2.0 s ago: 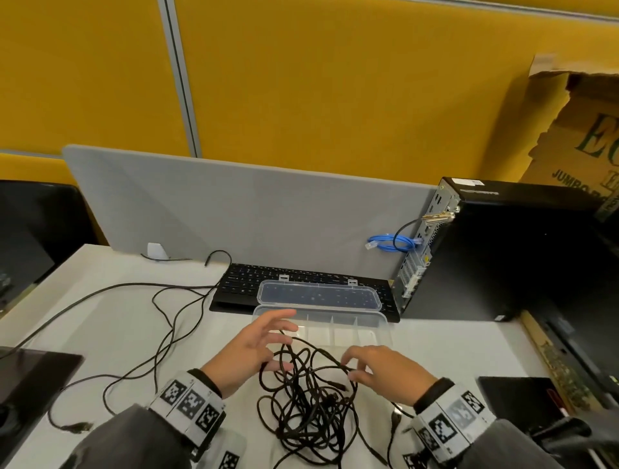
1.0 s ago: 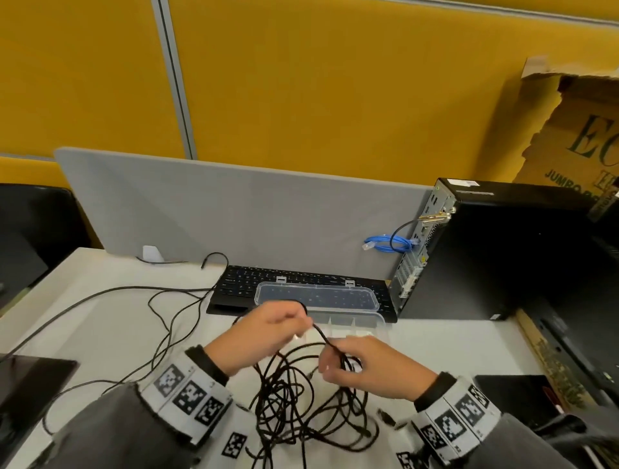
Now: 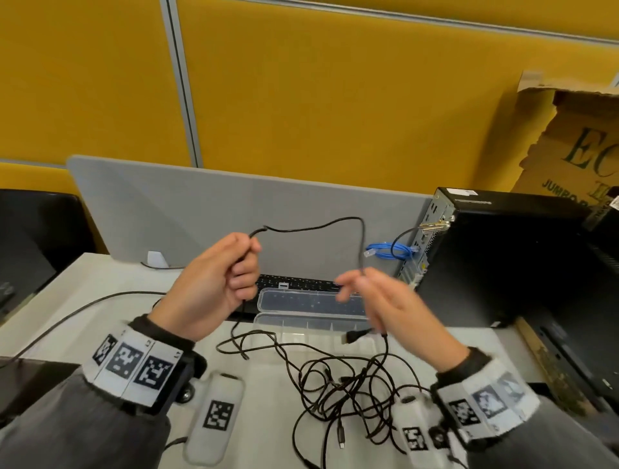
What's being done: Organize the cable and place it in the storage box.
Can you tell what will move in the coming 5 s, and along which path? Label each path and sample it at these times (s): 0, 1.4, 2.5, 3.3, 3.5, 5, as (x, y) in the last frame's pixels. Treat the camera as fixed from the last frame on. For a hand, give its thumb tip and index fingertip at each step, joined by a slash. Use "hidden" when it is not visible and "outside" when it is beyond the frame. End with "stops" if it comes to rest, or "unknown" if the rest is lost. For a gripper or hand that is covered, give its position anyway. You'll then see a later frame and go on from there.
long thick black cable: (343, 392) (330, 399) (358, 395) (339, 388) (340, 387) (340, 380)
thin black USB cable: (309, 228) (283, 231) (353, 235) (382, 309) (378, 310) (395, 275)
left hand: (248, 238)/(256, 252) (256, 214)/(284, 210) (338, 359)/(347, 356) (301, 338)/(309, 344) (303, 335)/(314, 342) (280, 328)/(293, 324)
right hand: (351, 281)/(331, 282) (296, 367)/(301, 319) (379, 232)/(373, 252) (381, 295)/(393, 306) (359, 325)/(367, 329) (409, 273)/(402, 276)

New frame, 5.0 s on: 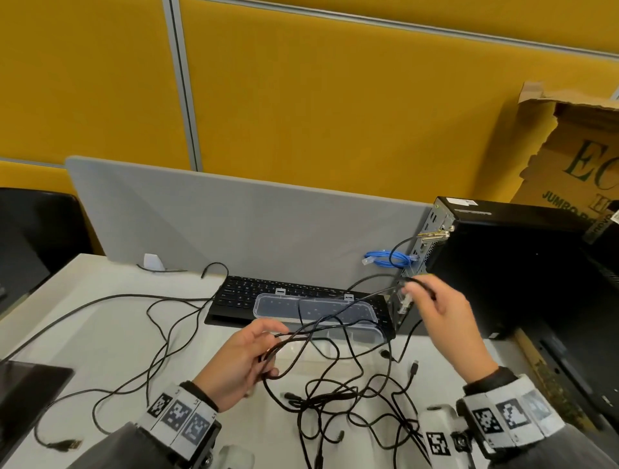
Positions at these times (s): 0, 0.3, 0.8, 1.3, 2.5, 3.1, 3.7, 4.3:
long thick black cable: (334, 396) (332, 399) (331, 398) (314, 418) stops
thin black USB cable: (392, 290) (453, 257) (467, 247) (512, 185) (168, 324) (136, 361) stops
thin black cable: hidden hidden hidden hidden hidden (328, 338) (333, 289) (383, 295)
left hand: (275, 337)/(288, 333) (274, 344)/(280, 346) (284, 350)/(281, 368) (287, 374)/(279, 386) (173, 302)/(159, 303) (337, 374)/(345, 361) (193, 262)/(197, 280) (280, 347)/(266, 355)
right hand: (406, 284)/(399, 287) (481, 260)/(470, 264) (502, 248)/(493, 249) (598, 186)/(583, 195) (347, 401)/(338, 386) (345, 335)/(344, 351) (420, 312)/(426, 329) (499, 234)/(482, 231)

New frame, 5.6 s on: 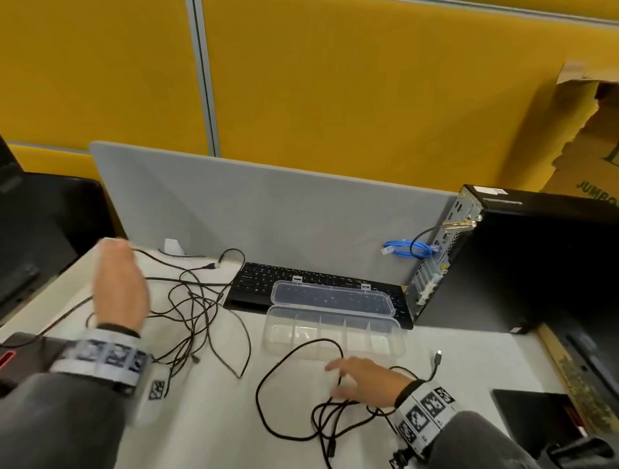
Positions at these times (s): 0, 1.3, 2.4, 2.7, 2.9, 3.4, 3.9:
long thick black cable: (309, 401) (313, 349) (379, 348) (349, 342) (368, 357) (348, 334) (388, 374)
left hand: (124, 263)/(128, 261) (309, 319)/(305, 329) (377, 372)/(389, 388) (350, 332)/(358, 357) (368, 332)/(382, 347) (331, 332)/(347, 315) (369, 326)/(389, 347)
right hand: (328, 391)/(324, 371) (408, 348)/(423, 367) (473, 238)/(467, 267) (486, 258)/(483, 241) (374, 341)/(360, 319) (398, 294)/(412, 323) (406, 295)/(388, 287)

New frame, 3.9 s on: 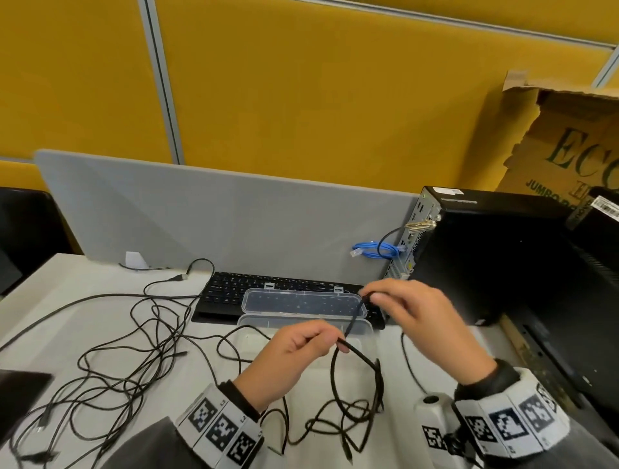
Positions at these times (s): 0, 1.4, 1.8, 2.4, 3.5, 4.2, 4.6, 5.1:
long thick black cable: (356, 377) hidden hidden (299, 409) (316, 421) (334, 414) (344, 298) (325, 353)
black USB cable: hidden hidden hidden (257, 268) (146, 258) (100, 374) hidden hidden

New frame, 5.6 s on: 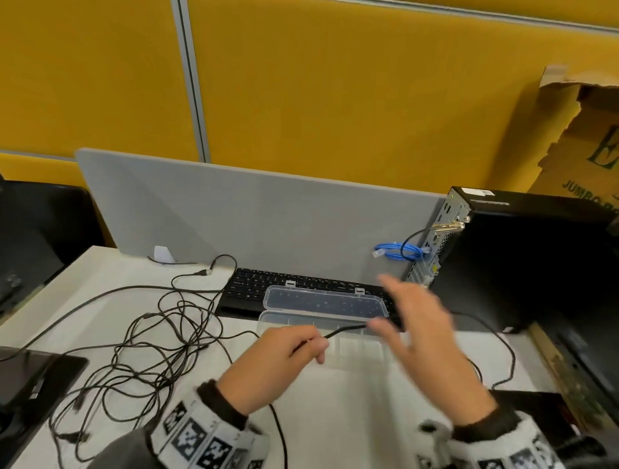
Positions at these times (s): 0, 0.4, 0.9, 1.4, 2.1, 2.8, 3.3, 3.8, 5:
long thick black cable: (348, 329) (365, 283) (339, 279) (352, 263) (352, 242) (314, 299) (337, 335) (285, 290) (322, 299)
left hand: (329, 338)/(325, 362) (268, 321)/(261, 341) (297, 315)/(292, 338) (337, 270)/(328, 294) (310, 272)/(310, 295) (323, 265)/(356, 295) (348, 313)/(341, 355) (175, 232)/(184, 233) (362, 310)/(355, 298)
right hand: (365, 326)/(368, 289) (479, 282)/(478, 291) (423, 278)/(416, 305) (378, 269)/(377, 277) (392, 252)/(381, 245) (332, 315)/(323, 308) (351, 315)/(344, 321) (412, 345)/(415, 356) (319, 345)/(315, 346)

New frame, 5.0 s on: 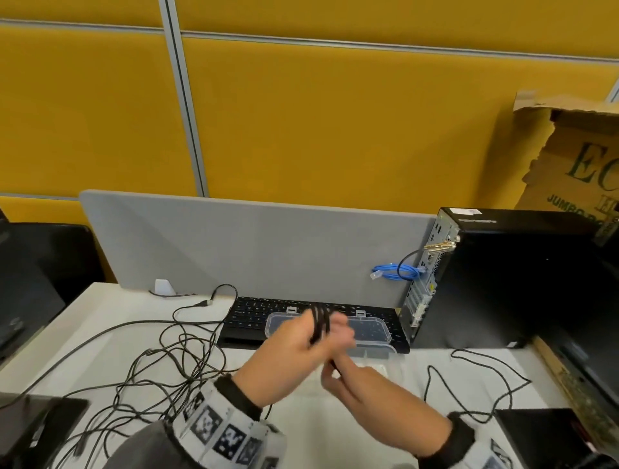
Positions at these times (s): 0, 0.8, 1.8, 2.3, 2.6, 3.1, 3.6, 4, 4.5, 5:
long thick black cable: (321, 327) (302, 335) (208, 303) (263, 325) (285, 312) (286, 349) (199, 281) (221, 288) (264, 297) (301, 314)
left hand: (359, 337)/(353, 324) (321, 341)/(307, 379) (216, 297)/(188, 313) (278, 314)/(264, 343) (301, 286)/(322, 304) (308, 330)/(323, 365) (177, 259)/(196, 269) (215, 261)/(225, 294) (284, 272)/(311, 289) (351, 348)/(341, 317)
right hand: (320, 374)/(317, 375) (337, 328)/(326, 296) (467, 346)/(479, 353) (304, 377)/(301, 381) (306, 335)/(298, 341) (319, 332)/(316, 346) (392, 371)/(409, 394) (389, 391)/(393, 357) (287, 383)/(295, 412) (314, 389)/(326, 409)

